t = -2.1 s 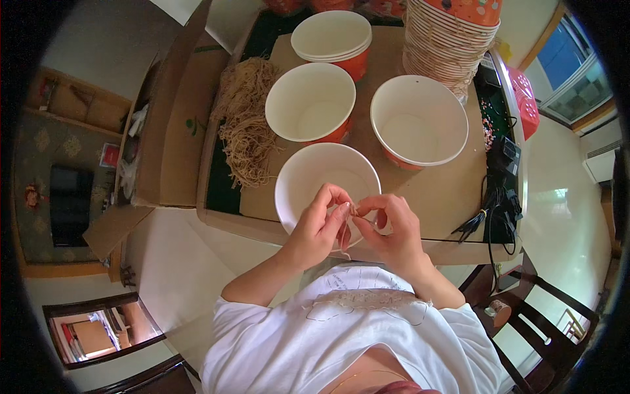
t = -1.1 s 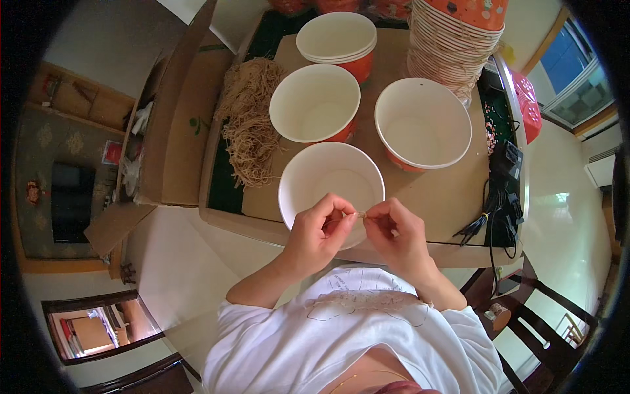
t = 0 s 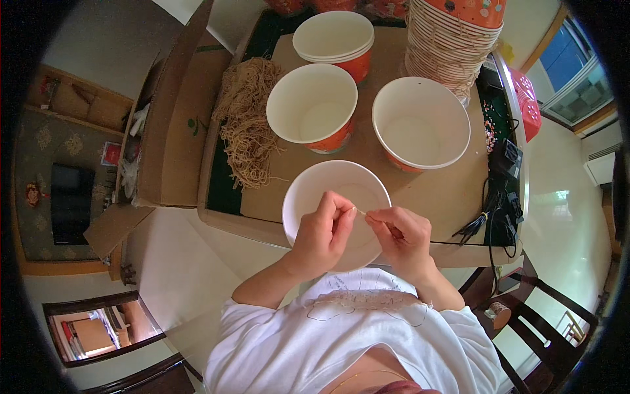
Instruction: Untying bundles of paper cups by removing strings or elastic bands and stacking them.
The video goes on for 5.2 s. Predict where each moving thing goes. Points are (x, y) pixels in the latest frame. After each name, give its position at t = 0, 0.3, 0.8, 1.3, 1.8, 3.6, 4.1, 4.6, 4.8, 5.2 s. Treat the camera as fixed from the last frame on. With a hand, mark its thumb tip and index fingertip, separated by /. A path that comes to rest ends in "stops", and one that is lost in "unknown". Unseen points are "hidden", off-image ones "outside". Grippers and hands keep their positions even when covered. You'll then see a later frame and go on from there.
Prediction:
orange paper cup with white interior: (337, 211) (342, 212) (341, 204) (342, 215) (366, 201) (335, 193) stops
tan twine string: (361, 212) (367, 213) (367, 223) (345, 214) (423, 206) (358, 221) (354, 226) (370, 221) stops
left hand: (353, 213)/(346, 210) (358, 215)/(353, 210) (360, 222)/(355, 203) (291, 197)/(273, 184) (305, 231)/(309, 223) (346, 227)/(343, 224) (349, 229)/(349, 225) (357, 223)/(355, 230) (359, 221)/(356, 230) (356, 220)/(352, 221)
right hand: (371, 221)/(372, 217) (373, 221)/(375, 215) (376, 230)/(382, 223) (396, 225)/(403, 220) (420, 218)/(425, 206) (368, 230)/(369, 211) (358, 241)/(357, 217) (365, 232)/(367, 226) (366, 226)/(371, 224) (364, 223)/(371, 218)

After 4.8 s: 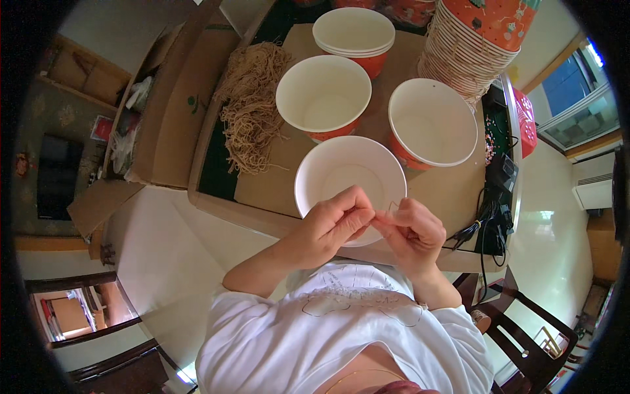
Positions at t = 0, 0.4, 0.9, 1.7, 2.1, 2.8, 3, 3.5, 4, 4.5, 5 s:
orange paper cup with white interior: (350, 183) (350, 183) (350, 183) (360, 191) (359, 191) (354, 211) (354, 210) (361, 219) (360, 190) (372, 192) (349, 192)
tan twine string: (380, 213) (375, 214) (395, 209) (378, 215) (376, 209) (373, 205) (374, 207) (490, 231) (499, 210) (489, 244) (345, 198)
left hand: (369, 215)/(364, 225) (365, 214)/(360, 215) (313, 199)/(332, 189) (348, 226)/(355, 209) (336, 223)/(347, 203) (329, 196)/(345, 183) (334, 200)/(345, 181) (336, 239)/(341, 223) (365, 251)/(376, 241) (346, 247)/(353, 242) (338, 216)/(334, 213)
right hand: (373, 222)/(381, 220) (372, 218)/(379, 214) (396, 218)/(401, 214) (380, 220)/(389, 215) (380, 214)/(388, 210) (381, 212)/(384, 207) (381, 213)/(383, 210) (575, 304)/(572, 308) (587, 313)/(582, 318) (571, 338)/(574, 316) (371, 221)/(376, 218)

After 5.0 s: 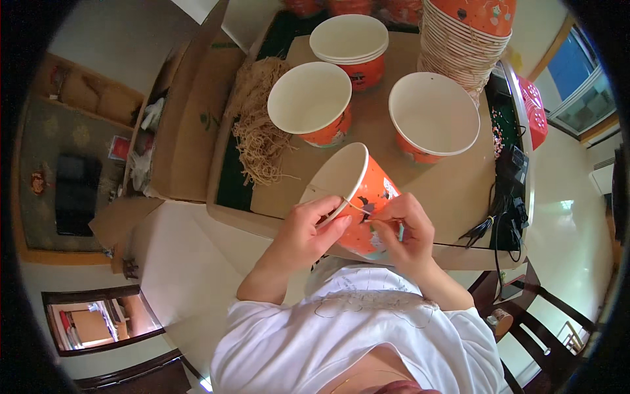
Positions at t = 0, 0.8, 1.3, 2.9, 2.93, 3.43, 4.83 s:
orange paper cup with white interior: (352, 197) (354, 176) (361, 175) (325, 176) stops
tan twine string: (349, 203) (365, 211) (372, 214) (382, 198) (382, 198) (390, 210) (388, 190)
left hand: (344, 221)/(340, 217) (366, 219)/(367, 200) (364, 224)/(368, 203) (370, 193)/(366, 190) (371, 194)/(367, 192) (378, 212)/(375, 208) (371, 189)/(360, 175)
right hand: (376, 223)/(380, 220) (375, 221)/(379, 217) (383, 221)/(385, 215) (390, 209)/(391, 201) (392, 207)/(393, 199) (396, 175)/(387, 167) (382, 170)/(383, 167)

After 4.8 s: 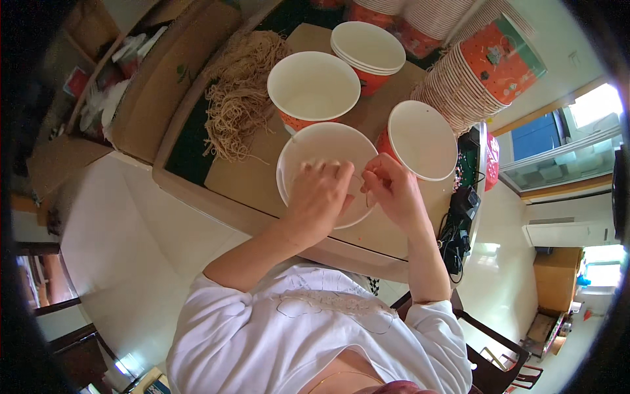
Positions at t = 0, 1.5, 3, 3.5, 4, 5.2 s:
tan twine string: (367, 197) (366, 189) (359, 193) (350, 195) stops
left hand: (351, 192)/(347, 177) (356, 203)/(362, 199) (352, 190)/(354, 191) (351, 186)/(350, 192) (349, 187)/(346, 189) unknown
right hand: (367, 177)/(368, 175) (374, 186)/(373, 184) (359, 200)/(362, 197) (360, 197)/(363, 194) (356, 200)/(363, 193) (355, 208)/(360, 198)

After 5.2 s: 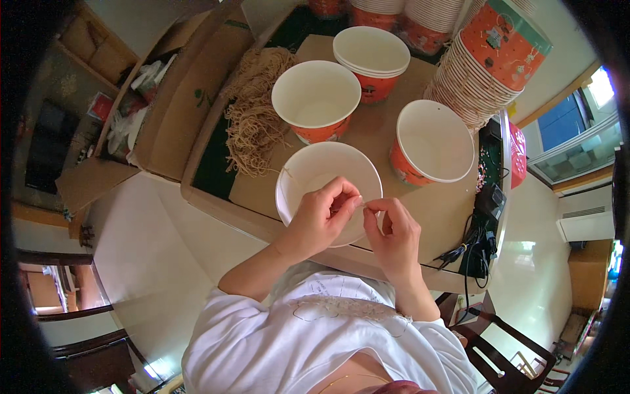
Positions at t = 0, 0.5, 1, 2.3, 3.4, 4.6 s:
orange paper cup with white interior: (328, 187) (328, 187) (328, 187) (335, 194) (334, 224) (358, 227)
tan twine string: (363, 205) (366, 205) (366, 205) (370, 203) (345, 240) (409, 254)
right hand: (367, 216)/(371, 206) (371, 214)/(374, 207) (372, 213)/(376, 213) (374, 214)/(375, 209) (400, 216)/(406, 205) (417, 216)/(401, 209)

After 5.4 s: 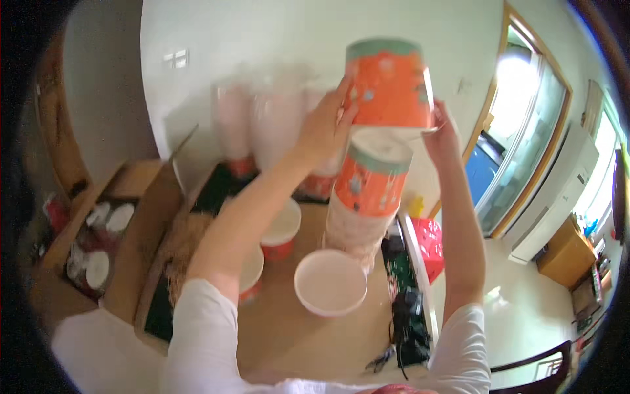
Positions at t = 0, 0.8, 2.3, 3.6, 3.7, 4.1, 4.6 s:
orange paper cup with white interior: (388, 87) (382, 161) (365, 189) stops
orange paper cup with white interior: (331, 283) (331, 283) (331, 283) (331, 283) (331, 283) (331, 283) (301, 302)
tan twine string: hidden hidden (239, 340) (291, 355) (297, 354) (311, 365) (302, 368)
left hand: (354, 113)/(344, 75) (337, 205)/(343, 194) (291, 375)/(293, 372) (286, 350)/(282, 340) (292, 349)/(288, 338) (312, 333)/(316, 321) (307, 327)/(306, 318)
right hand: (443, 103)/(425, 95) (420, 210)/(413, 207) (294, 356)/(286, 340) (292, 357)/(292, 356) (297, 356)/(297, 355) (323, 345)/(324, 343) (321, 333)/(325, 329)

